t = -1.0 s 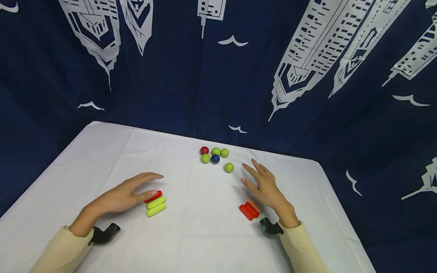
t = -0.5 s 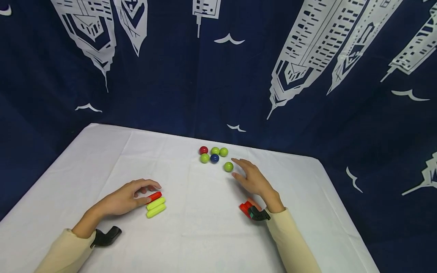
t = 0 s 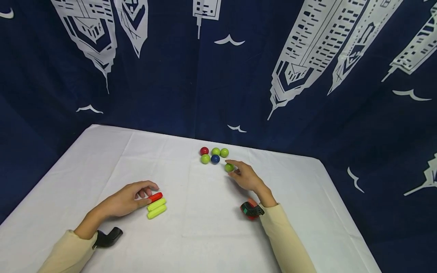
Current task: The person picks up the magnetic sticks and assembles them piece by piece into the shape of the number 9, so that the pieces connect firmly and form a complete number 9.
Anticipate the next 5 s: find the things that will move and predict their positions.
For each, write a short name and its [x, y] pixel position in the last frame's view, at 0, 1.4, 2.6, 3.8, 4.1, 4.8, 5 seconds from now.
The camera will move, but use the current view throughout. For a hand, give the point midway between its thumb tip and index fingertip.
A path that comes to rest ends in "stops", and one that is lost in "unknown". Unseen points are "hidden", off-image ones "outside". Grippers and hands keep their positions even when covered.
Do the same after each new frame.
red magnetic stick: [154, 198] [154, 191] [216, 186] [218, 187] stops
green magnetic ball: [229, 168] [232, 187] stops
left hand: [159, 196] [160, 191] [220, 186] stops
right hand: [232, 168] [233, 187] stops

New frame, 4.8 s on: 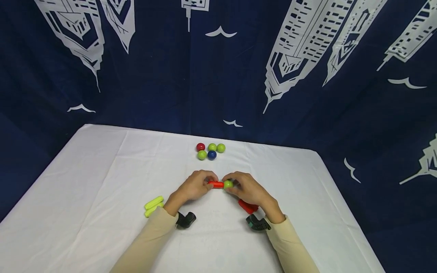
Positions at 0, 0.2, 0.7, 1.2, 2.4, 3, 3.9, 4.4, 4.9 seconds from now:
green magnetic ball: [202, 155] [202, 155] [202, 155] [202, 155] [199, 175] [202, 182] stops
left hand: [220, 184] [218, 182] [208, 157] [206, 153] [206, 176] [209, 183] [212, 184] [209, 185] [208, 184]

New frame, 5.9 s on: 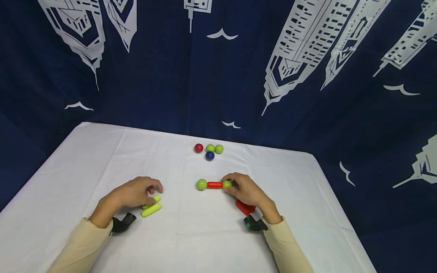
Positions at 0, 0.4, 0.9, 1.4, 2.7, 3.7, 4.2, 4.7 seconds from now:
yellow-green magnetic stick: [152, 201] [152, 197] [152, 194] [167, 190] [200, 196] stops
left hand: [163, 199] [162, 196] [162, 194] [176, 190] [206, 186] stops
right hand: [227, 186] [227, 186] [228, 186] [227, 186] [227, 185] [227, 184] [227, 173] [218, 156]

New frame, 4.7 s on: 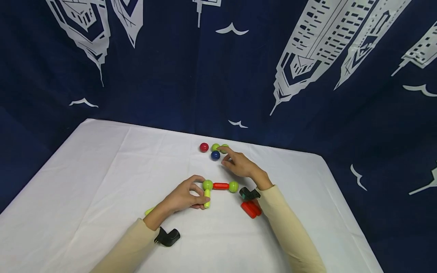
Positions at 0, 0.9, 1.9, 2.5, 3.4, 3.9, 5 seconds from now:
blue magnetic ball: [215, 155] [221, 163] [225, 190] [214, 209] [210, 211] stops
left hand: [212, 190] [212, 191] [212, 190] [212, 189] [211, 188] [213, 190] [216, 206]
right hand: [224, 156] [225, 163] [227, 192] [216, 213] [212, 214] [216, 212] [254, 195]

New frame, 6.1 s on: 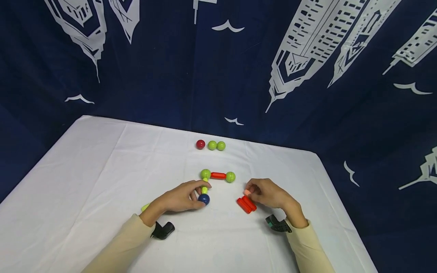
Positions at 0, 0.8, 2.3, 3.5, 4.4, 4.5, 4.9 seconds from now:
pink magnetic stick: [249, 194] [235, 191] [220, 200] [217, 202] stops
right hand: [251, 194] [235, 191] [220, 201] [219, 201] [231, 146] [230, 144] [227, 147]

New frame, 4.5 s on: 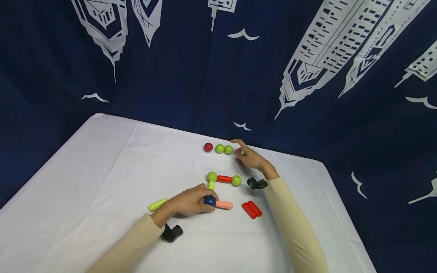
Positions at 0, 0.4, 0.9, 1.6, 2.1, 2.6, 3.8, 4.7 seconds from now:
green magnetic ball: [229, 150] [228, 151] [233, 157] [244, 163] [246, 183] [244, 197] [238, 206] [237, 207]
right hand: [238, 148] [235, 151] [235, 157] [245, 163] [247, 184] [246, 198] [241, 206] [259, 204]

